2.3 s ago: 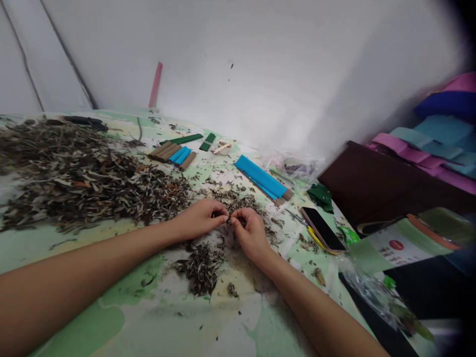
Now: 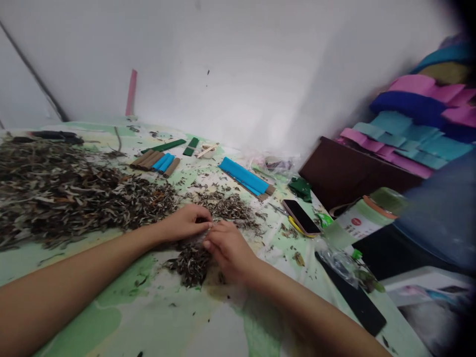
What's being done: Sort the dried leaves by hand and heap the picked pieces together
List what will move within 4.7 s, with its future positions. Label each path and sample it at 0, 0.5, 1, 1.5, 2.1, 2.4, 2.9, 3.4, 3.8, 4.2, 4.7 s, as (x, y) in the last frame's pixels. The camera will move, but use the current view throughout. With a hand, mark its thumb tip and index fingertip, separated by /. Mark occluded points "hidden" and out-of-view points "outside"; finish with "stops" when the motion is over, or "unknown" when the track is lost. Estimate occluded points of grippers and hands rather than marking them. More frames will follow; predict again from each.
small dried leaf sprig: hidden hidden hidden (243, 215) (210, 221) (212, 225) (211, 224) (216, 223) (228, 231) (223, 234) (212, 231)
left hand: (214, 226)/(210, 231) (218, 247)/(215, 250) (220, 261)/(212, 266) (218, 237)/(215, 245) (211, 219)/(210, 224) (214, 222)/(207, 232) (208, 223)/(209, 228) (212, 227)/(205, 236) (212, 243)/(208, 246) (212, 237)/(208, 243) (211, 229)/(210, 236)
right hand: (203, 244)/(206, 254) (253, 219)/(250, 216) (246, 221)/(241, 219) (244, 218)/(241, 214) (213, 222)/(212, 225) (214, 226)/(215, 231) (213, 229)/(216, 224) (218, 225)/(221, 224) (236, 234)/(227, 233) (230, 237)/(224, 242) (215, 234)/(215, 239)

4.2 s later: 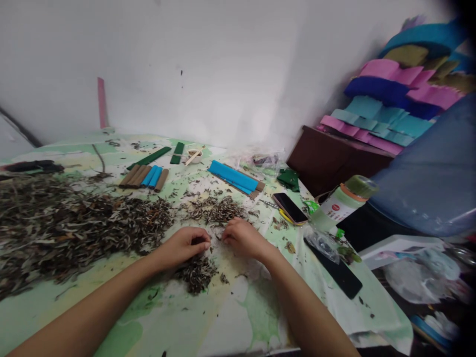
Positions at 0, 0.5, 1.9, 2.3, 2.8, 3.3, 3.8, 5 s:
small dried leaf sprig: (220, 238) (210, 238) (216, 238) (211, 240) (212, 240) (212, 239) (211, 240) (211, 246)
right hand: (227, 240)/(222, 245) (213, 240)/(214, 245) (221, 236)/(219, 238) (213, 237)/(213, 240) (213, 238)/(217, 244) (214, 239)/(218, 245) (214, 238)/(218, 245) (216, 249)/(217, 249)

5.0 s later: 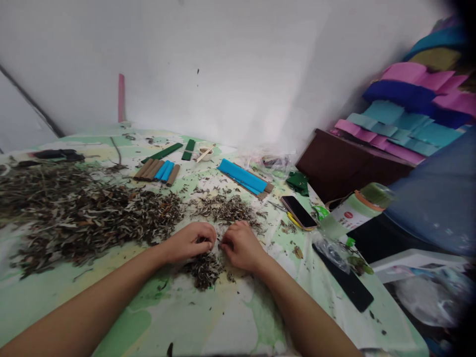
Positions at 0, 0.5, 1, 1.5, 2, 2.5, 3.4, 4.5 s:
small dried leaf sprig: (219, 244) (219, 239) (219, 238) (219, 238) (224, 235) (218, 236) stops
left hand: (215, 244)/(210, 253) (217, 239)/(219, 238) (216, 238)/(215, 242) (216, 235)/(214, 240) (215, 233)/(213, 238) (217, 234)/(215, 238) (218, 236)/(215, 242) (219, 237)/(217, 242)
right hand: (224, 247)/(225, 247) (223, 241)/(222, 244) (222, 243)/(222, 243) (219, 241)/(220, 245) (228, 233)/(227, 237) (219, 238)/(220, 244) (220, 236)/(219, 238) (221, 235)/(222, 242)

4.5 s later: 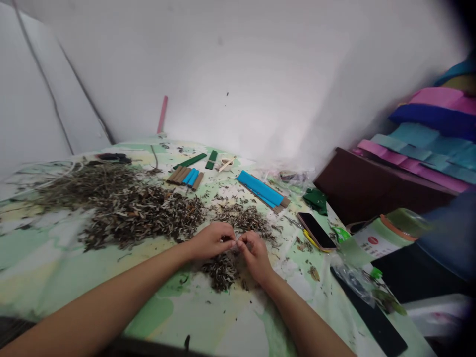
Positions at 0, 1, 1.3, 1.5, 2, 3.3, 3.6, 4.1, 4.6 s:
left hand: (238, 242)/(235, 247) (202, 201)/(204, 191) (215, 234)/(221, 221) (217, 232)/(223, 225) (242, 220)/(243, 215) (238, 237)/(237, 240) (244, 260)/(238, 266) (241, 235)/(245, 229) (239, 232)/(241, 232)
right hand: (239, 241)/(240, 248) (257, 230)/(255, 221) (259, 233)/(256, 226) (258, 233)/(252, 228) (252, 219)/(249, 215) (251, 225)/(246, 226) (279, 228)/(278, 227) (266, 233)/(263, 231) (257, 235)/(255, 234)

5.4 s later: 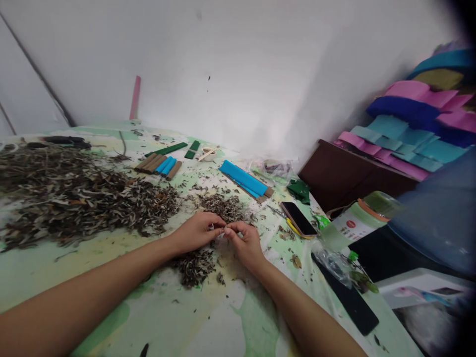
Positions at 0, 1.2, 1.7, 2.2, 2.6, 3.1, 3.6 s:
small dried leaf sprig: (225, 229) (225, 226) (224, 230) (223, 233) (238, 224) hidden hidden
left hand: (224, 229)/(227, 231) (221, 226)/(222, 229) (222, 227)/(221, 231) (223, 232)/(222, 236) (216, 236)/(219, 241) (226, 255)/(218, 260) (222, 239)/(212, 246)
right hand: (226, 228)/(223, 234) (228, 229)/(229, 223) (226, 233)/(225, 228) (225, 233)/(224, 235) (240, 221)/(236, 229) (248, 219)/(245, 219) (292, 237)/(295, 233)

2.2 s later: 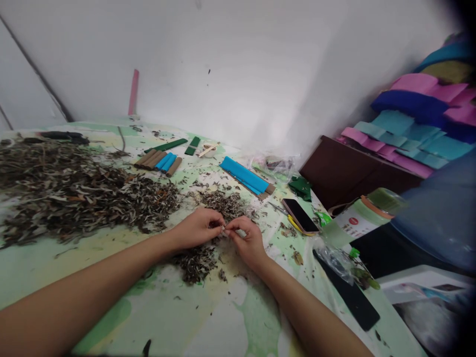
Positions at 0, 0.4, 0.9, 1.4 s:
small dried leaf sprig: (225, 230) (239, 221) hidden hidden
left hand: (225, 229)/(224, 233) (218, 233)/(220, 237) (228, 251)/(220, 257) (224, 236)/(214, 243)
right hand: (227, 230)/(226, 232) (242, 218)/(237, 226) (250, 216)/(247, 216) (294, 234)/(296, 230)

